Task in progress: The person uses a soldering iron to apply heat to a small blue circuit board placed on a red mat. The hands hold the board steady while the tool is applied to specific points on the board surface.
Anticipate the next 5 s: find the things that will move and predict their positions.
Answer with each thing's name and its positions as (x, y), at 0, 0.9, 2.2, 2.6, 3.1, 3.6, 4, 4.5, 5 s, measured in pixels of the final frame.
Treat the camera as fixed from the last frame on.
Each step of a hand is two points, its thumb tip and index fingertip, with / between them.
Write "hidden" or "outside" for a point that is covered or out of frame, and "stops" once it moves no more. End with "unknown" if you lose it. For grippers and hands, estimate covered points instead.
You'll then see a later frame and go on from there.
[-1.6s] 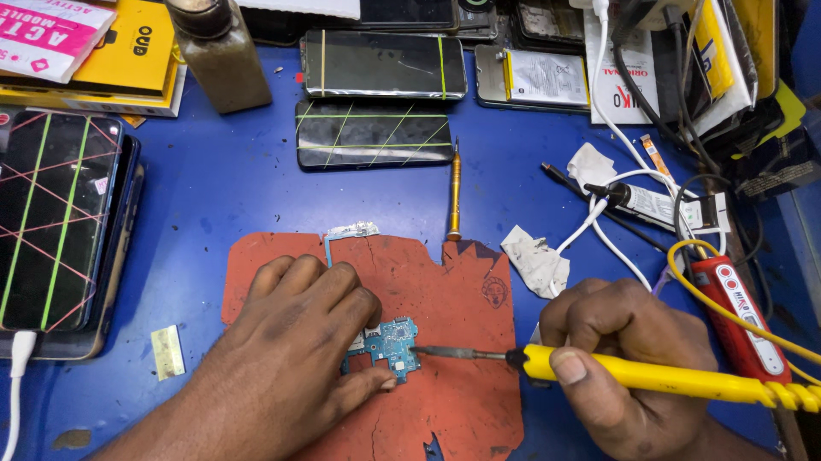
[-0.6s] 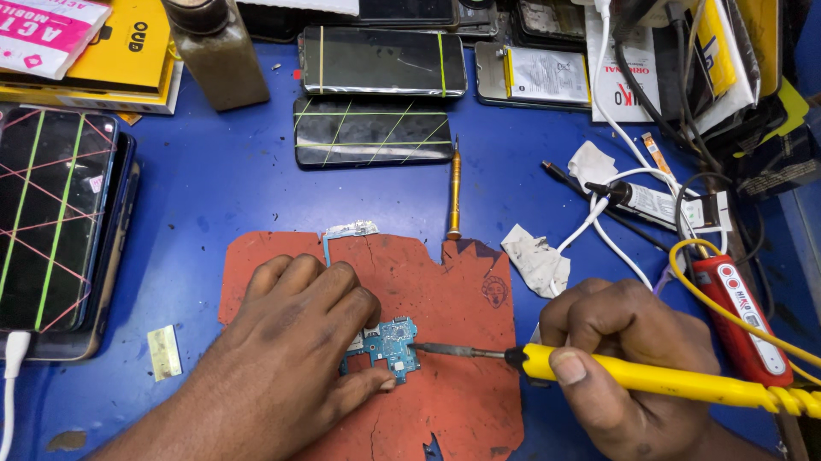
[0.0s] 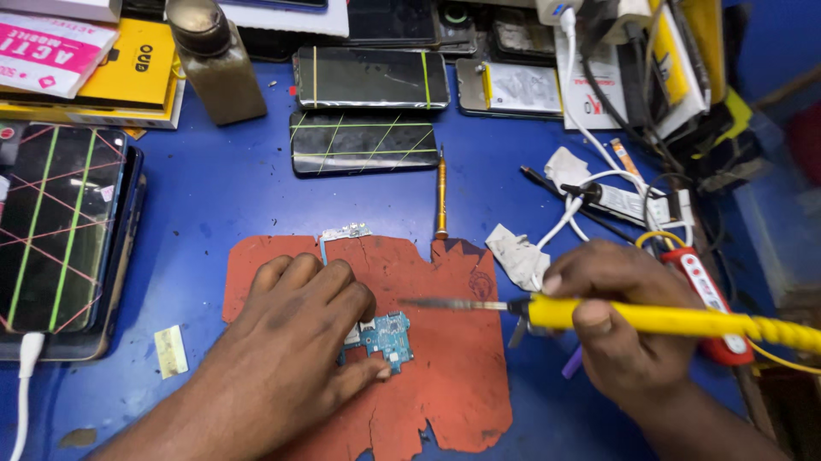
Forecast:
yellow soldering iron: (616, 318) (653, 325) (638, 223) (616, 304) (600, 317) (605, 354) (604, 343) stops
left hand: (384, 373)/(365, 322) (395, 350)/(387, 279) (386, 373)/(368, 307) (383, 389)/(373, 315) (379, 394)/(370, 320) (380, 395)/(370, 323) (382, 393)/(373, 320) (382, 393)/(371, 320) (381, 392)/(365, 326)
right hand: (587, 309)/(569, 287) (630, 294)/(626, 298) (602, 229)/(596, 204) (569, 303)/(564, 289) (534, 315)/(543, 306) (536, 345)/(544, 329) (553, 336)/(559, 315) (549, 335)/(560, 317) (547, 338)/(556, 319)

